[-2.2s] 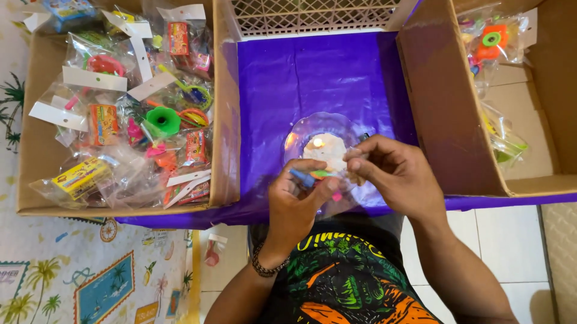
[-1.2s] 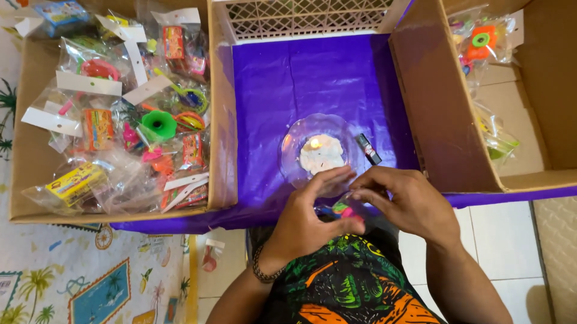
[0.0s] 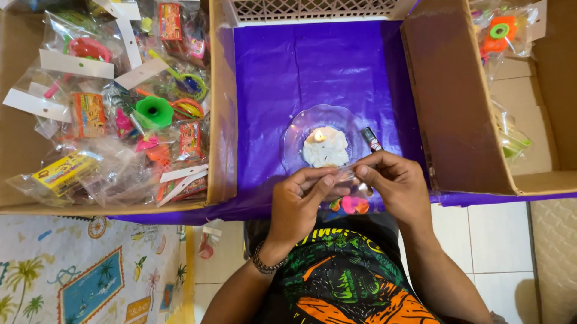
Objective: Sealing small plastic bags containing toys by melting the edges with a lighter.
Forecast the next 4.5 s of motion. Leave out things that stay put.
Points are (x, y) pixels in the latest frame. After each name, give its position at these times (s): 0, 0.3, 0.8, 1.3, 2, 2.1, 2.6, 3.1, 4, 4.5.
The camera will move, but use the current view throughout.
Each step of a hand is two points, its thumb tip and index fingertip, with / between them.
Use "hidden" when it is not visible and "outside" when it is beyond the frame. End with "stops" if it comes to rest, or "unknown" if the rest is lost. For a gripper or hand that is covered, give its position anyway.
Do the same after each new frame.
left hand: (332, 178)/(337, 169) (336, 181)/(339, 169) (325, 184)/(342, 168) (323, 195)/(337, 168) (339, 195)/(344, 182) (339, 193)/(343, 182) (338, 186)/(337, 180) (331, 183)/(334, 167) (344, 186)/(348, 177) (330, 184)/(329, 176)
right hand: (356, 169)/(353, 167) (351, 174)/(349, 170) (368, 171)/(363, 164) (362, 176)/(361, 174) (369, 174)/(365, 174) (367, 174)/(363, 176) (363, 179)/(352, 159) (363, 163)/(361, 167) (354, 182)/(350, 179) (363, 171)/(362, 165)

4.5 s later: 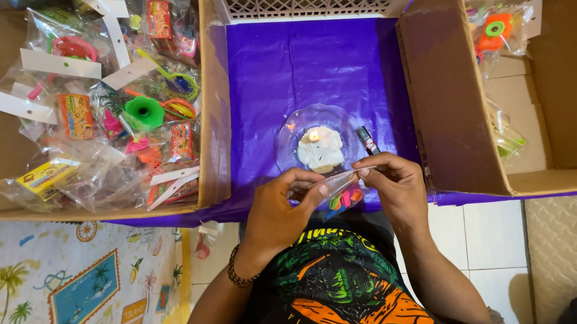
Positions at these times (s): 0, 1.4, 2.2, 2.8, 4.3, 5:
right hand: (358, 172)/(357, 165) (363, 169)/(364, 161) (358, 175)/(356, 157) (362, 175)/(358, 169) (369, 173)/(359, 173) (342, 175)/(338, 168)

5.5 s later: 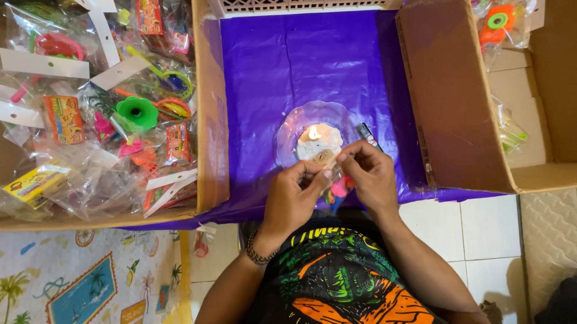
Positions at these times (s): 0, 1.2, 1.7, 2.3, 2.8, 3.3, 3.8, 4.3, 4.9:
small clear plastic bag of colorful toys: (338, 184) (329, 152) (326, 161) (325, 168) (330, 155) (329, 155) (327, 172) (330, 154) (331, 200)
left hand: (330, 173)/(328, 173) (314, 148)/(320, 155) (310, 157)/(317, 165) (311, 168)/(319, 176) (314, 154)/(322, 163) (313, 153)/(321, 161) (311, 169)/(319, 178) (314, 151)/(322, 160) (316, 196)/(319, 197)
right hand: (341, 156)/(341, 159) (330, 122)/(328, 124) (330, 135)/(327, 132) (322, 142)/(324, 141) (332, 130)/(328, 126) (331, 128)/(328, 126) (325, 144)/(326, 143) (332, 127)/(329, 124) (327, 183)/(328, 157)

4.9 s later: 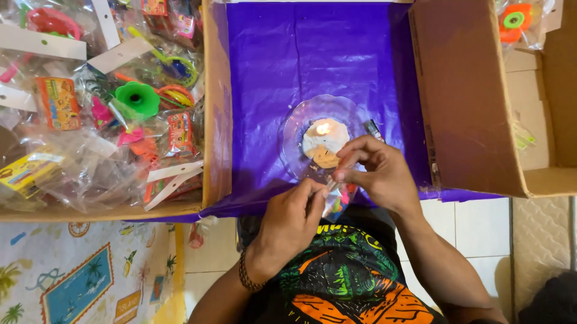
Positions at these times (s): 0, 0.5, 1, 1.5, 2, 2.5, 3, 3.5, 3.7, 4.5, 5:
small clear plastic bag of colorful toys: (337, 196) (352, 195) (344, 188) (345, 183) (340, 192) (345, 176) (345, 164) (341, 157) (334, 162) (322, 152) (330, 150)
left hand: (323, 192)/(325, 193) (333, 198)/(335, 198) (328, 186)/(332, 189) (345, 175)/(340, 165) (339, 175)/(339, 177) (337, 171)/(335, 169) (329, 167)/(327, 167) (322, 151)/(323, 151) (318, 146)/(319, 146) (302, 140)/(305, 146) (311, 136)/(314, 144)
right hand: (334, 180)/(336, 152) (354, 157)/(366, 145) (353, 157)/(351, 159) (344, 163)/(345, 169) (345, 161)/(342, 160) (361, 139)/(356, 139) (349, 140)/(349, 144) (362, 136)/(361, 140) (354, 147)/(351, 143) (342, 131)/(341, 134) (352, 128)/(352, 132)

